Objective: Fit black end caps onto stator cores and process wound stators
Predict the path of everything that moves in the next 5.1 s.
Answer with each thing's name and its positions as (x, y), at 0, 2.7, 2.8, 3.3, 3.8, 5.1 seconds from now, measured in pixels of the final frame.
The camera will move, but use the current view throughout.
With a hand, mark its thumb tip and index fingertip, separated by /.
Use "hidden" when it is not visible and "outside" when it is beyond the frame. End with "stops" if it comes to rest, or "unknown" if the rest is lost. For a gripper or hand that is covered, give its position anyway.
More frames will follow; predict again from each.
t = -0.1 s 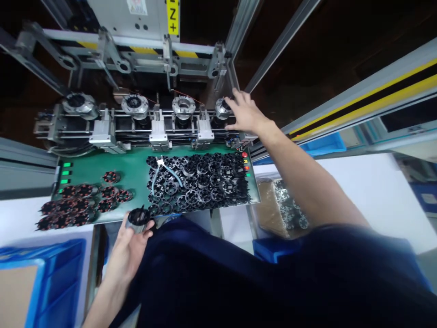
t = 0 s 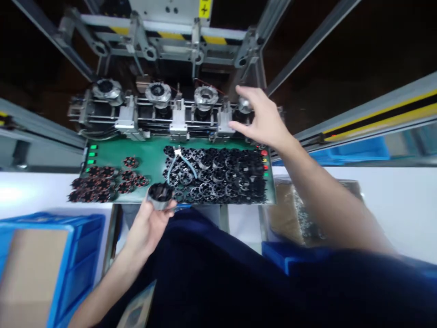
unwound stator core with black end cap: (160, 195) (205, 95) stops
blue-handled cutting pliers: (180, 159) (180, 159) (180, 159) (180, 159) (180, 159) (185, 235)
copper-wound stator: (142, 180) (142, 180) (142, 180) (142, 180) (138, 184) (76, 284)
right hand: (222, 132)/(224, 95) (258, 119)/(264, 90) (275, 130)/(277, 107) (258, 175)/(262, 169) (258, 176)/(263, 171) (160, 245)/(172, 217)

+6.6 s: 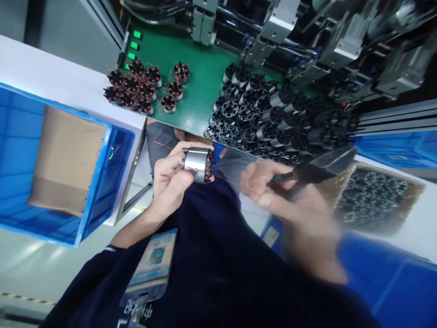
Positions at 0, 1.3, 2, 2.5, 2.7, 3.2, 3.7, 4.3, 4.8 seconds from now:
blue-handled cutting pliers: (311, 171) (213, 187) (209, 166) (202, 168) (207, 173) (210, 177) (290, 177) (266, 161) (265, 194)
copper-wound stator: (198, 165) (188, 162) (45, 169) (103, 138) (102, 135) (99, 134) hidden hidden hidden
copper-wound stator: (169, 103) (169, 103) (169, 103) (169, 103) (169, 103) (166, 103) (203, 156) (193, 154) (185, 151)
left hand: (188, 174)/(203, 178) (198, 169)/(190, 172) (54, 163)/(57, 170) (99, 129)/(107, 138) (95, 128)/(99, 130) (174, 113)/(172, 109) (224, 171)/(206, 164) (207, 174)/(197, 163) (185, 163)/(193, 144)
right hand: (251, 194)/(251, 197) (204, 189)/(195, 185) (199, 171)/(202, 165) (189, 174)/(195, 167) (194, 175)/(199, 170) (201, 179)/(199, 173) (218, 171)/(219, 156) (237, 191)/(238, 188) (229, 192)/(223, 188)

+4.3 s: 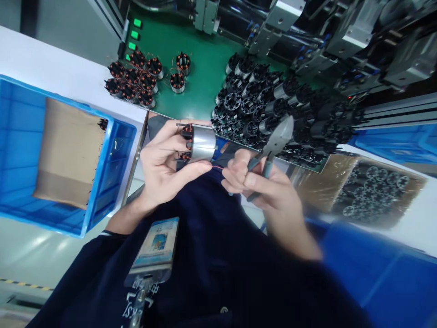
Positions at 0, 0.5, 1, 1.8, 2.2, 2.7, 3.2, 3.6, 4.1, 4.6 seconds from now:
blue-handled cutting pliers: (270, 150) (268, 184) (220, 175) (215, 168) (205, 164) (205, 169) (259, 171) (283, 173) (248, 149) (290, 148)
copper-wound stator: (198, 144) (189, 142) (198, 150) (77, 137) (99, 142) (98, 137) stops
copper-wound stator: (178, 82) (178, 82) (178, 82) (178, 82) (178, 82) (178, 82) (198, 119) (205, 155) (199, 145) (192, 143)
left hand: (211, 163)/(201, 154) (190, 153)/(197, 135) (208, 165)/(215, 155) (90, 134)/(87, 141) (100, 136)/(107, 143) (170, 98)/(169, 83) (211, 130)/(195, 126) (228, 179)/(208, 161) (214, 159)/(198, 147) (199, 153)/(201, 149)
right hand: (241, 179)/(241, 178) (232, 183)/(226, 179) (206, 178)/(202, 176) (207, 170)/(206, 169) (197, 168)/(198, 166) (204, 173)/(196, 164) (232, 161)/(222, 156) (215, 166)/(214, 163) (211, 176)/(218, 172) (247, 167)/(237, 158)

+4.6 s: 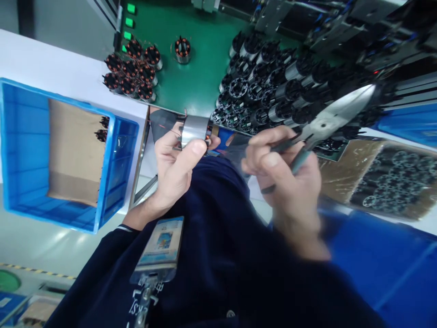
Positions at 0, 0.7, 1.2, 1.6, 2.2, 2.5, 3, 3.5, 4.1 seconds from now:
blue-handled cutting pliers: (314, 132) (224, 167) (231, 160) (215, 164) (210, 172) (220, 176) (311, 158) (298, 153) (272, 134)
copper-wound stator: (196, 133) (205, 142) (88, 138) (98, 155) (100, 149) stops
copper-wound stator: (182, 49) (182, 49) (182, 49) (182, 49) (182, 49) (183, 55) (199, 138) (210, 150) (210, 147)
left hand: (205, 144)/(206, 141) (213, 155)/(213, 152) (97, 136)/(100, 141) (103, 145)/(106, 152) (182, 71)/(177, 49) (193, 64)/(188, 61) (224, 153)/(207, 149) (235, 173)/(211, 163) (221, 163)/(211, 151)
right hand: (260, 158)/(248, 148) (212, 171)/(207, 173) (221, 163)/(216, 161) (206, 167)/(204, 165) (204, 175)/(202, 172) (213, 176)/(209, 174) (236, 151)/(233, 132) (241, 155)/(229, 141) (226, 172)/(236, 168)

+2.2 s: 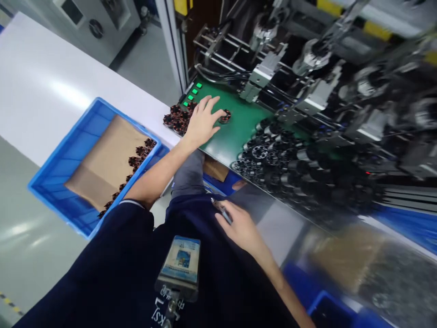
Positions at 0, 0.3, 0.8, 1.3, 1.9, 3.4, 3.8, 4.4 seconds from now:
blue-handled cutting pliers: (223, 211) (232, 218) (322, 232) (312, 225) (294, 204) (248, 212) (240, 204) (229, 200)
copper-wound stator: (225, 117) (224, 118) (243, 191) (250, 202) (244, 197) (243, 189) (232, 183) (120, 172)
left hand: (221, 128)/(221, 114) (230, 125)/(226, 122) (256, 206)/(246, 199) (264, 224)/(245, 210) (248, 211)/(242, 199) (251, 202)/(242, 198) (237, 188)/(231, 190) (128, 165)/(125, 170)
right hand: (217, 212)/(215, 209) (226, 217)/(221, 213) (266, 207)/(263, 192) (269, 212)/(258, 197) (259, 222)/(260, 219) (237, 212)/(238, 215) (232, 206)/(225, 204) (218, 201)/(218, 200)

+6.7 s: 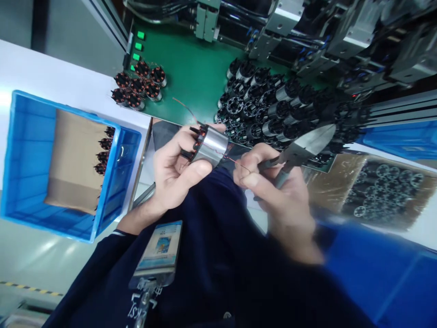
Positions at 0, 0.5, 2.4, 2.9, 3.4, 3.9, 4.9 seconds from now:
blue-handled cutting pliers: (292, 156) (242, 203) (215, 160) (222, 167) (271, 157) (299, 173) (279, 199)
copper-wound stator: (206, 150) (196, 144) (80, 183) (87, 181) (97, 179) stops
copper-wound stator: (153, 90) (153, 90) (153, 90) (151, 92) (189, 131) (206, 159) (195, 150)
right hand: (239, 176)/(247, 179) (225, 193)/(214, 183) (214, 164)/(211, 155) (221, 174)/(213, 166) (227, 155)/(218, 146) (225, 170)/(220, 165) (238, 192)/(230, 186)

